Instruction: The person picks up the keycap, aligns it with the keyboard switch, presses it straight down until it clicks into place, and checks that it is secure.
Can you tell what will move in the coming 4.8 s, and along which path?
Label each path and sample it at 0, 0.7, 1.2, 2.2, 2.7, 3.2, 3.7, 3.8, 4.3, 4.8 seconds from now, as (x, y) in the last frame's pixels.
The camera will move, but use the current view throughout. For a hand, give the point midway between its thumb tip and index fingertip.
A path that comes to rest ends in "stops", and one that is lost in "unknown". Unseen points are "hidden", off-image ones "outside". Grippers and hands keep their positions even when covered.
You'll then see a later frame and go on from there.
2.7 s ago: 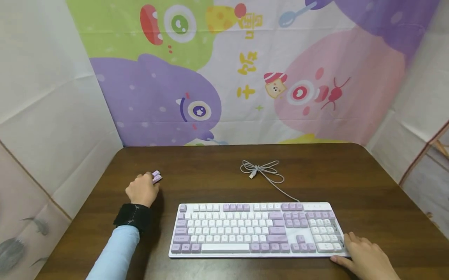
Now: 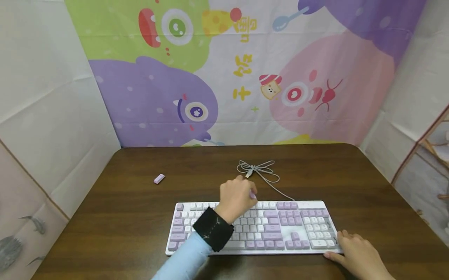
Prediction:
long purple keycap: (253, 195) hidden hidden (331, 225) (331, 224) stops
left hand: (252, 194) (323, 215) (325, 218) (317, 224) stops
right hand: (324, 240) (328, 227) (327, 236) (326, 227) (323, 224) (323, 223) (325, 225) (325, 225) (325, 226) (327, 230)

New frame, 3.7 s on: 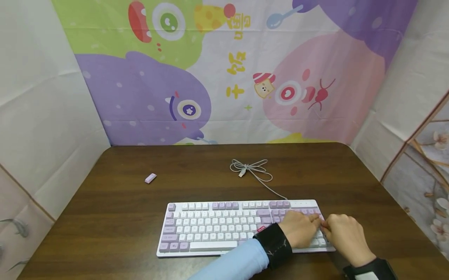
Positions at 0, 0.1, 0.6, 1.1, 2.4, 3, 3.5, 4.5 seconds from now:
long purple keycap: (150, 178) (150, 178) (150, 178) (150, 178) (150, 178) (154, 183) (157, 184) (154, 189)
left hand: (309, 223) (309, 223) (309, 222) (308, 224) (155, 177) (153, 182) (159, 181) (157, 189)
right hand: (317, 224) (317, 224) (317, 225) (318, 229) (314, 234) stops

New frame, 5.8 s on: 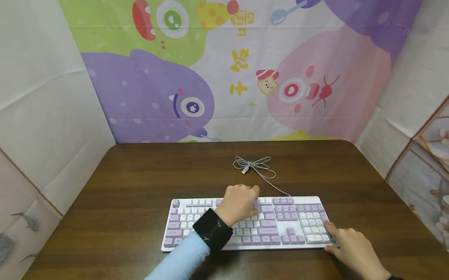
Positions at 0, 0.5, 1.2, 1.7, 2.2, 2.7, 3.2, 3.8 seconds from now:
long purple keycap: (256, 204) (300, 220) (332, 228) (332, 230) (335, 231) stops
left hand: (251, 201) (292, 215) (313, 224) (316, 234) (320, 239) stops
right hand: (317, 232) (300, 220) (325, 225) (324, 225) (329, 227) (327, 233) (326, 234) (329, 237)

